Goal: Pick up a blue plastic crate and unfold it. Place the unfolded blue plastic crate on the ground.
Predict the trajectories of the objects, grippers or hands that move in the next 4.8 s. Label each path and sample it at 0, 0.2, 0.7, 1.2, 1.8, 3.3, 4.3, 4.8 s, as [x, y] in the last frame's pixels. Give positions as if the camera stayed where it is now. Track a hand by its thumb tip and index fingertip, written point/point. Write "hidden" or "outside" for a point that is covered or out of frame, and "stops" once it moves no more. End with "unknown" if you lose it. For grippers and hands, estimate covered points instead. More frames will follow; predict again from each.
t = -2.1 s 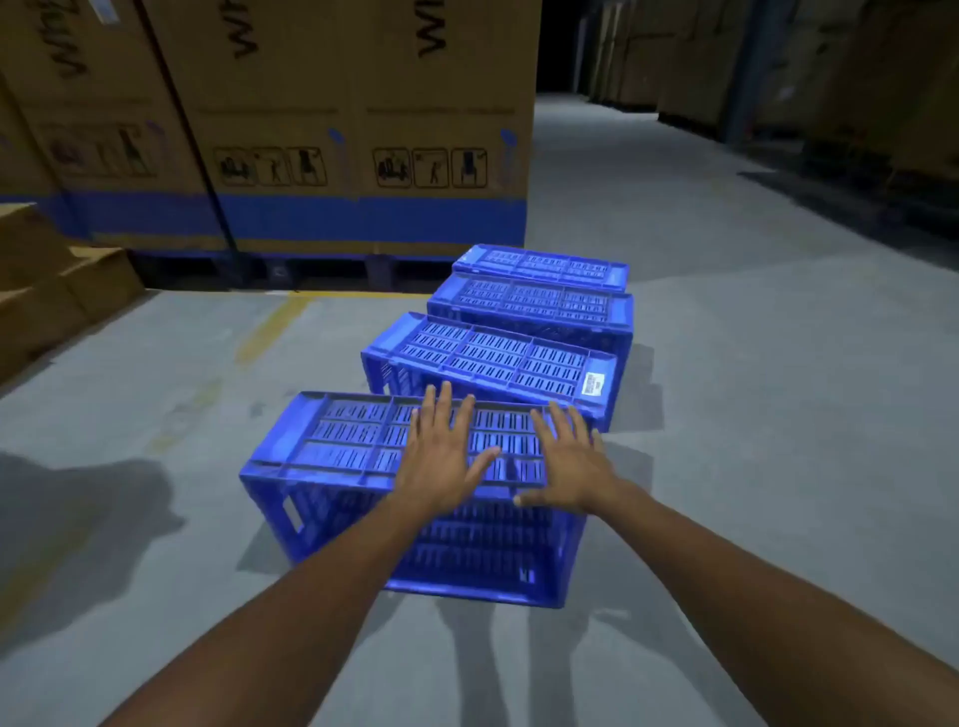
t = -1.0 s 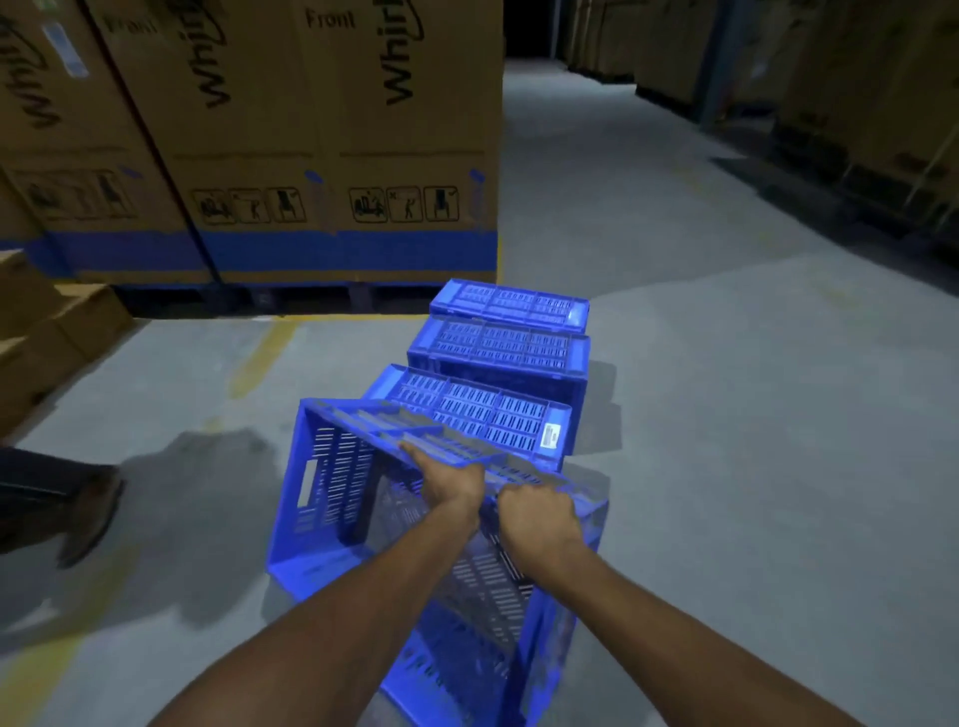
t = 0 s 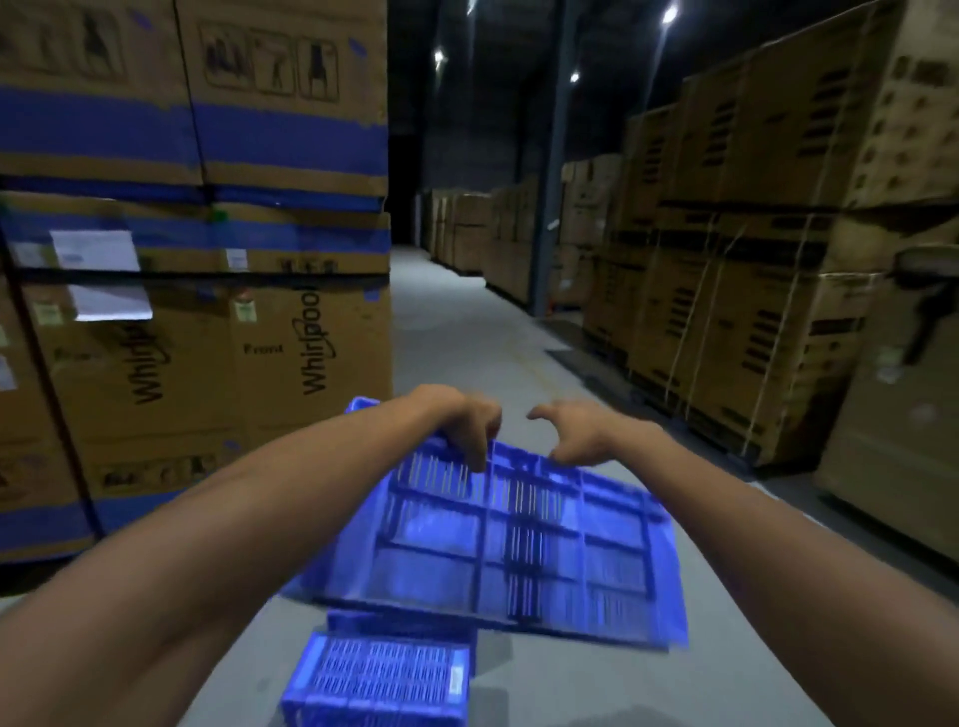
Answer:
blue plastic crate: [487, 540] [547, 555] [734, 467] [846, 400] [934, 396] outside [949, 488] [921, 564]
left hand: [473, 472]/[472, 453] [524, 455]/[540, 442] [678, 361]/[692, 345] [859, 379]/[875, 353] [952, 365]/[950, 350] outside [947, 498]/[955, 497] [916, 572]/[924, 572]
right hand: [551, 461]/[534, 415] [562, 477]/[576, 462] [764, 461]/[759, 465] [881, 377]/[911, 380] [953, 353]/outside outside outside [940, 584]/[943, 585]

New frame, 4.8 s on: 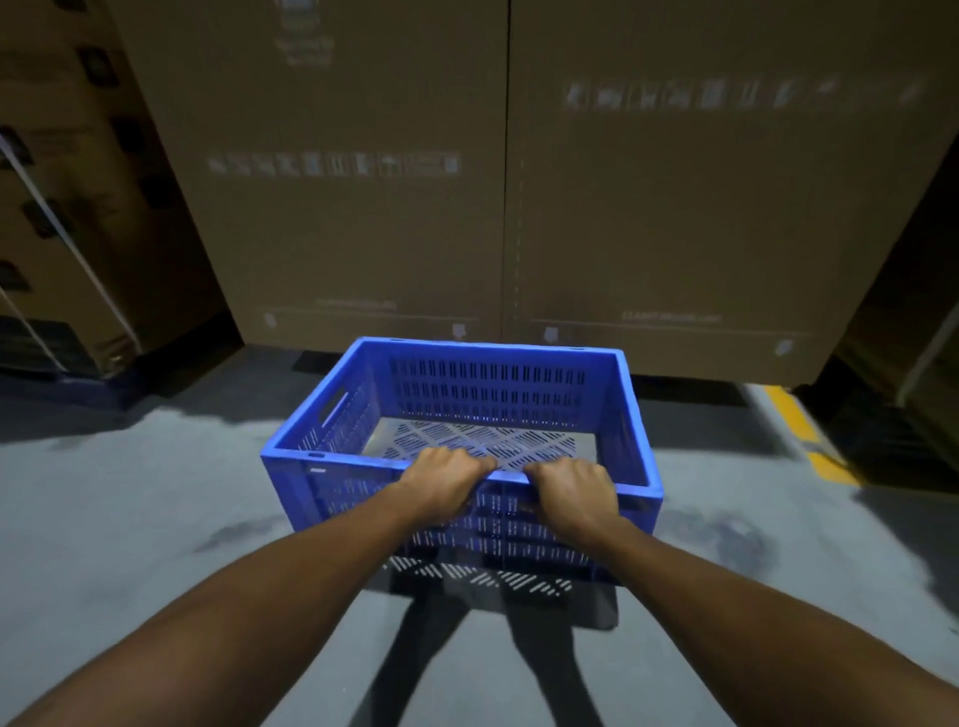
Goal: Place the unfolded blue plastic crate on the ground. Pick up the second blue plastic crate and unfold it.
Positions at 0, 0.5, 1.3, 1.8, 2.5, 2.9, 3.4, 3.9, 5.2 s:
blue plastic crate: [468, 450] [469, 473] [468, 475] [477, 465] [477, 465] [477, 465] [477, 465] [477, 465] hidden
left hand: [470, 485]/[481, 471] [467, 528]/[471, 500] [486, 554]/[475, 461] [498, 211]/[450, 130] unknown
right hand: [526, 488]/[530, 480] [537, 527]/[534, 516] [526, 550]/[534, 499] [515, 271]/[570, 185] unknown

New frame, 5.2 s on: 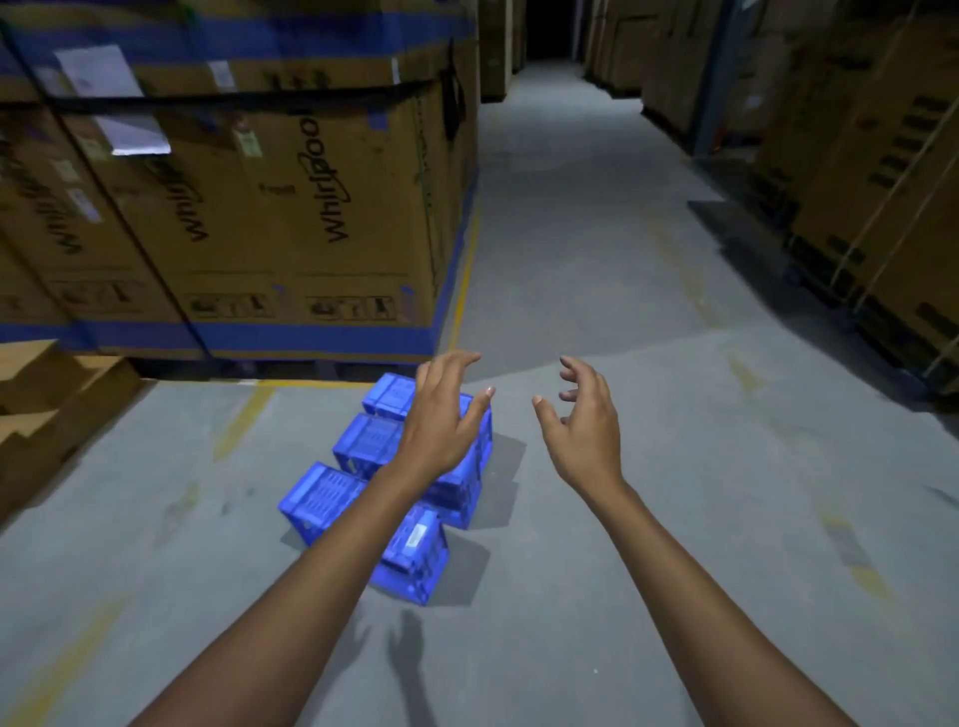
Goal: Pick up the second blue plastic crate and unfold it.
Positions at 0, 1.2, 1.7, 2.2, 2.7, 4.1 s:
blue plastic crate with white label: [364, 532] [364, 532] [364, 532] [364, 532] [357, 538] [261, 395]
left hand: [488, 386]/[478, 362] [315, 377]/[315, 356] [293, 423]/[300, 401] [364, 514]/[364, 493] [370, 525]/[362, 513] [273, 334]/[291, 328]
right hand: [539, 402]/[561, 362] [370, 393]/[393, 356] [328, 447]/[346, 414] [377, 521]/[390, 493] [384, 552]/[379, 525] [333, 404]/[339, 319]

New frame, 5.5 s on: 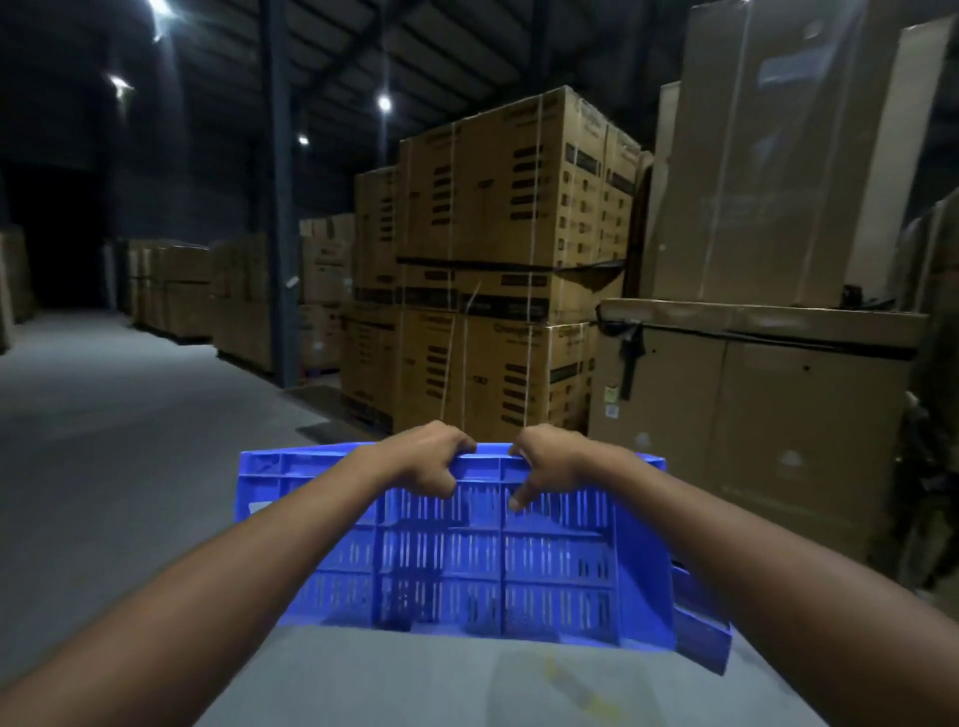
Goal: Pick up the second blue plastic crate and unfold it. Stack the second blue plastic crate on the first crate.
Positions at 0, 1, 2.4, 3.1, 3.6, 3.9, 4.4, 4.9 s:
blue plastic crate with white label: [457, 543] [560, 444] [608, 406] [586, 517] [594, 535] [600, 534] [622, 542] [642, 550]
left hand: [446, 484]/[461, 475] [566, 422]/[574, 421] [610, 421]/[608, 415] [588, 531]/[586, 526] [599, 547]/[597, 542] [605, 548]/[605, 543] [626, 556]/[627, 551] [647, 566]/[646, 560]
right hand: [507, 510]/[517, 481] [587, 433]/[599, 424] [626, 420]/[629, 418] [603, 534]/[603, 531] [613, 549]/[613, 547] [619, 552]/[623, 549] [640, 560]/[644, 557] [660, 570]/[666, 568]

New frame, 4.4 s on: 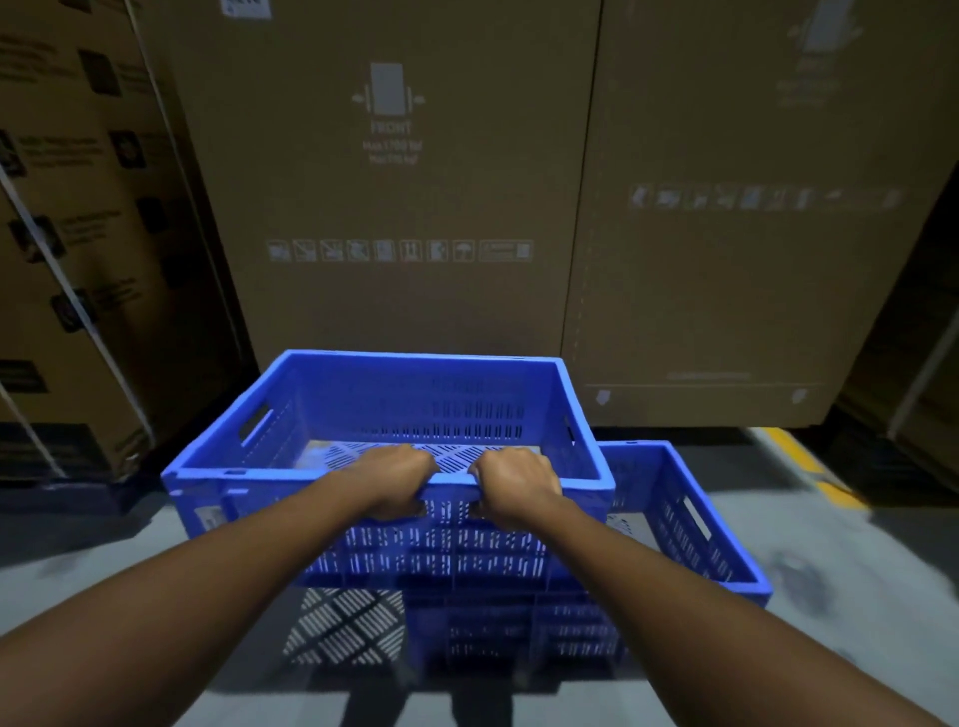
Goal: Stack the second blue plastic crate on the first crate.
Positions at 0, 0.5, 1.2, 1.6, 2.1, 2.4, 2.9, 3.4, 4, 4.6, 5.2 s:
blue plastic crate with white label: [397, 468] [465, 470] [528, 471] [553, 469] [558, 469] [565, 470] [574, 474] [572, 471] [572, 474] [565, 471] [565, 471]
left hand: [423, 508]/[421, 486] [504, 510]/[496, 493] [580, 509]/[572, 492] [614, 509]/[604, 488] [617, 509]/[614, 489] [626, 507]/[623, 490] [665, 527]/[636, 476] [625, 475]/[578, 468] [619, 480]/[565, 487] [648, 450]/[602, 395] unknown
right hand: [474, 501]/[485, 488] [550, 507]/[565, 492] [622, 509]/[632, 487] [653, 512]/[666, 488] [656, 514]/[668, 489] [664, 513]/[670, 484] [670, 499]/[655, 469] [635, 487]/[677, 492] [631, 490]/[682, 499] [627, 489]/[642, 433] unknown

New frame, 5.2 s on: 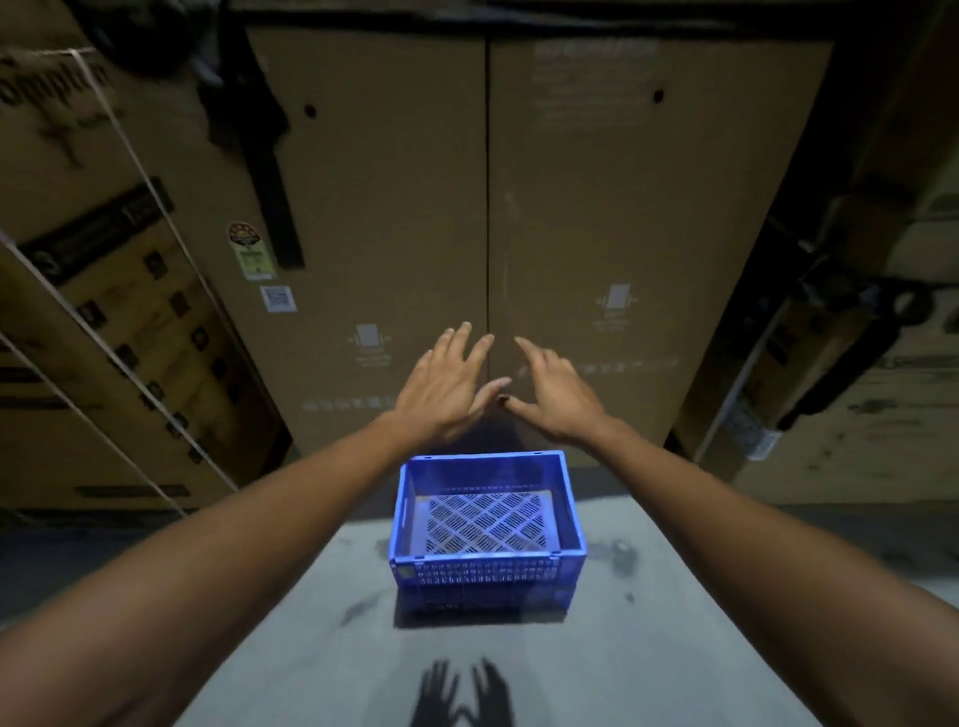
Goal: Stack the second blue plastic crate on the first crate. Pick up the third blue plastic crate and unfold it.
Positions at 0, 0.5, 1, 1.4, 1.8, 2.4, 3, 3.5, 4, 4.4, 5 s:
left hand: [505, 377]/[485, 332] [600, 202]/[521, 108] unknown
right hand: [496, 397]/[522, 337] [596, 239]/[657, 113] unknown

